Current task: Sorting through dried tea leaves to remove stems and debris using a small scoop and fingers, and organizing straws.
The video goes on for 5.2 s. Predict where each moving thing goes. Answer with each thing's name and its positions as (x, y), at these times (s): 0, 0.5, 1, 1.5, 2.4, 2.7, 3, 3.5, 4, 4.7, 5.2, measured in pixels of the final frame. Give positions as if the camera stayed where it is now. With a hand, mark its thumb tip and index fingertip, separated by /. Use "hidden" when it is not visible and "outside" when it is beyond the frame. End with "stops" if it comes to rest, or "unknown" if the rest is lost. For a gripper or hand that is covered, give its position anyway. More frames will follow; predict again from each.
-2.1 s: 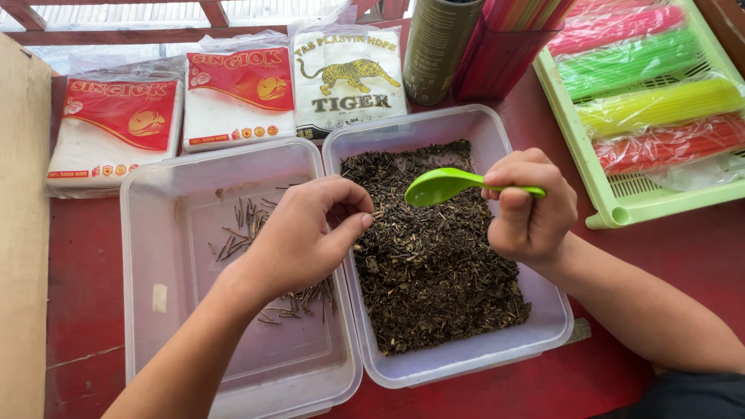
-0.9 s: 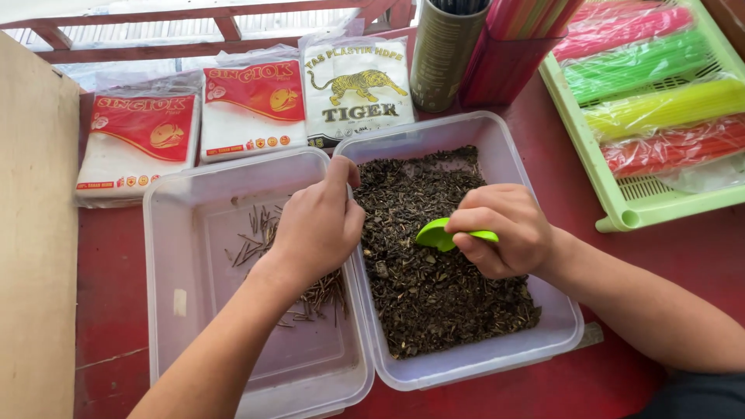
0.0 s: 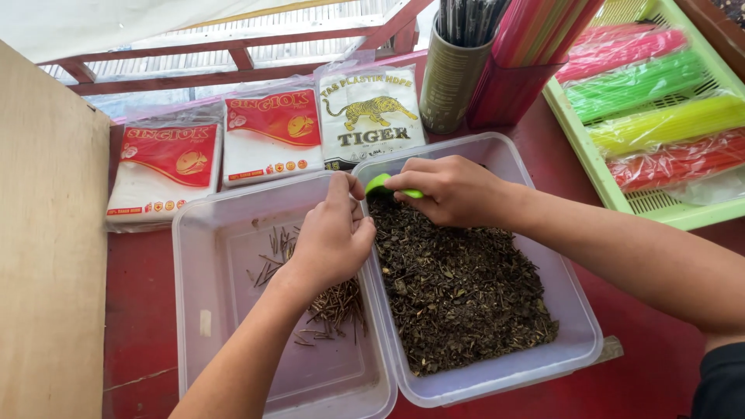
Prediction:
left hand: (368, 223)/(360, 201) (368, 223)/(368, 214) (367, 224)/(372, 216) (370, 223)/(374, 215) (413, 244)/(418, 241) (414, 245)/(421, 241) (413, 240)/(413, 238) (403, 234)/(407, 230) (403, 220)/(399, 219) (395, 222)/(401, 213) (395, 231)/(402, 218)
right hand: (399, 193)/(393, 187) (444, 206)/(432, 211) (510, 246)/(493, 237) (510, 218)/(502, 213) (514, 212)/(506, 213) (513, 212)/(505, 211) (507, 210)/(500, 210) (509, 210)/(501, 210) (512, 211)/(504, 208) (515, 212)/(507, 210) (526, 186)/(517, 192)

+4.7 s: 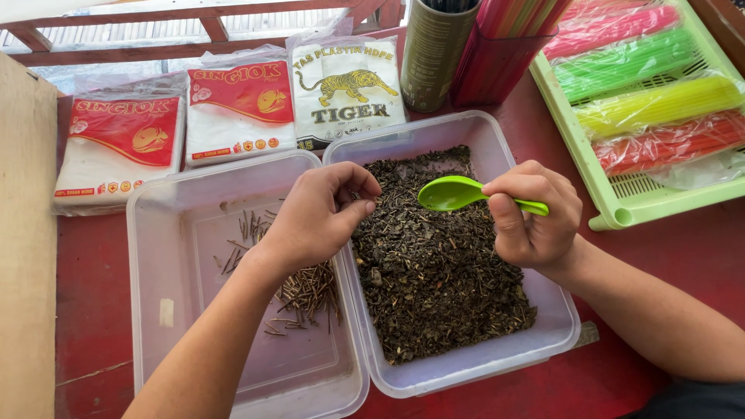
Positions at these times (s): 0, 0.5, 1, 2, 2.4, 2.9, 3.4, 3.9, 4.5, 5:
left hand: (370, 205)/(377, 196) (370, 214)/(377, 201) (371, 215)/(377, 204) (373, 219)/(379, 203) (372, 220)/(381, 205) (364, 219)/(375, 214) (301, 262)/(295, 265) (403, 225)/(385, 229) (396, 225)/(390, 229) (381, 226)/(387, 223)
right hand: (495, 194)/(488, 192) (507, 166)/(498, 174) (499, 161)/(489, 177) (507, 188)/(495, 195) (509, 191)/(495, 195) (516, 183)/(497, 184) (489, 173)/(473, 181) (484, 184)/(469, 187) (482, 187)/(467, 190) (482, 235)/(480, 222)

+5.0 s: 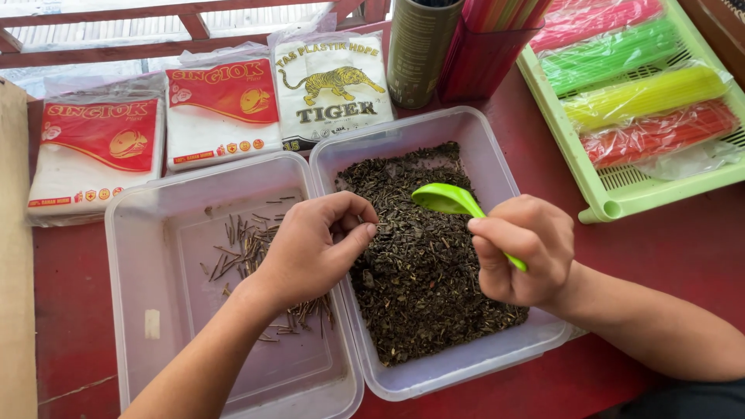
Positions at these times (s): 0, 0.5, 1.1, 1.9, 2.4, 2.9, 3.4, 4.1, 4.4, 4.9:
left hand: (371, 228)/(377, 225) (366, 221)/(372, 223) (362, 212)/(366, 220) (366, 220)/(369, 221) (362, 216)/(367, 215) (351, 204)/(365, 213) (363, 217)/(364, 220) (369, 217)/(362, 218) (351, 225)/(348, 223) (287, 283)/(283, 279)
right hand: (473, 236)/(471, 222) (479, 226)/(470, 210) (447, 205)/(431, 193) (487, 256)/(465, 238) (432, 193)/(417, 179) (439, 206)/(425, 200) (470, 292)/(451, 272) (484, 272)/(471, 264) (493, 262)/(475, 253) (502, 284)/(484, 258)

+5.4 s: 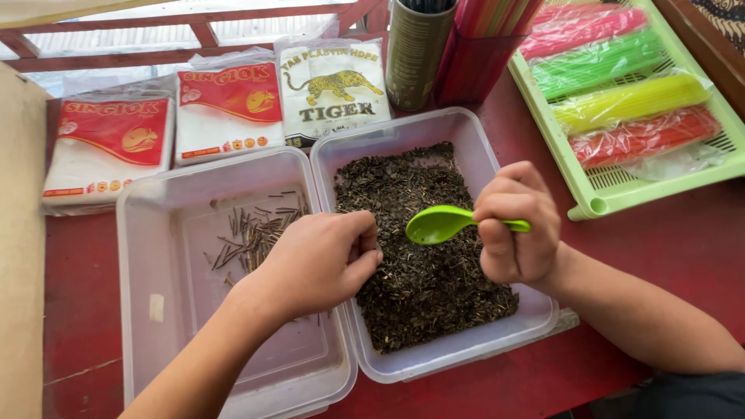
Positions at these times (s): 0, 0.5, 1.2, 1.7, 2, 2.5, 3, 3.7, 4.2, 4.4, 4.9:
left hand: (374, 257)/(364, 254) (373, 253)/(360, 253) (373, 257)/(362, 255) (374, 257)/(362, 253) (369, 255)/(362, 253) (369, 247)/(361, 249) (364, 214)/(357, 237) (365, 220)/(362, 233) (361, 217)/(358, 236) stops
right hand: (485, 234)/(473, 216) (484, 168)/(490, 177) (496, 148)/(493, 158) (429, 183)/(445, 196) (455, 136)/(466, 141) (417, 175)/(433, 189) (424, 152)/(422, 150) (465, 150)/(468, 151) (451, 168)/(465, 169) (441, 167)/(464, 180) (417, 140)/(424, 135)

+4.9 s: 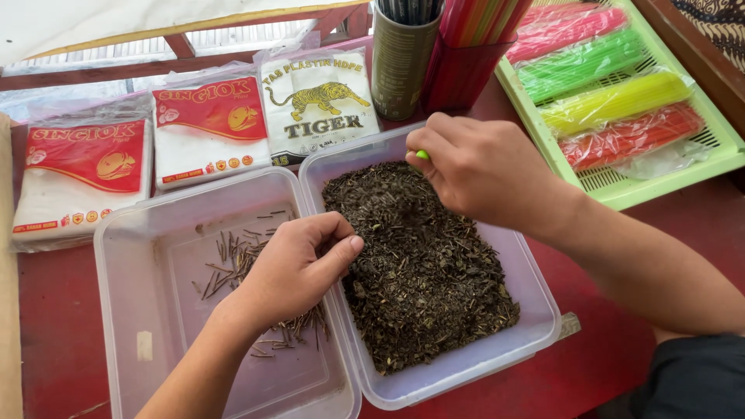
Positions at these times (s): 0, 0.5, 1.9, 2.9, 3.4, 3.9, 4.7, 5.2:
right hand: (411, 154)/(418, 148) (442, 192)/(457, 190) (445, 154)/(455, 168) (462, 181)/(451, 167) (472, 174)/(467, 169) (462, 175)/(459, 177) (427, 163)/(421, 159) (434, 173)/(426, 174)

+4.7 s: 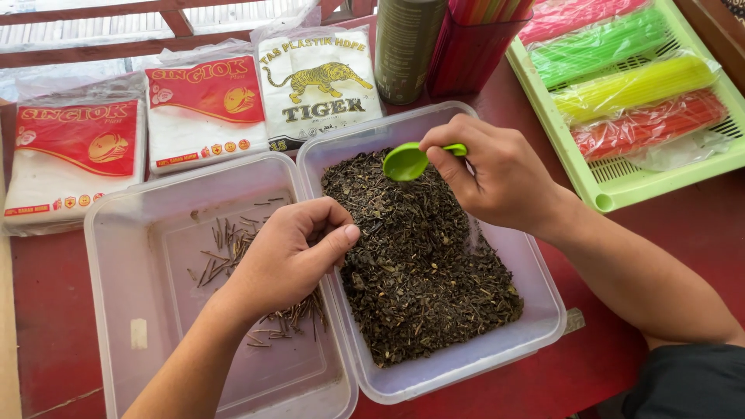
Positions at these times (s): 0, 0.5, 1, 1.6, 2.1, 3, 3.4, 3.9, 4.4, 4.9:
left hand: (357, 229)/(347, 248) (355, 229)/(355, 242) (357, 231)/(349, 243) (354, 223)/(341, 241) (351, 222)/(349, 236) (334, 203)/(338, 224) (339, 207)/(340, 227) (343, 211)/(343, 228) stops
right hand: (432, 153)/(425, 149) (439, 165)/(430, 166) (457, 200)/(452, 185) (392, 252)/(415, 261) (384, 213)/(388, 226) (389, 248)/(397, 263) (430, 159)/(432, 180) (377, 201)/(380, 214) (453, 251)/(449, 274) (404, 195)/(410, 208)

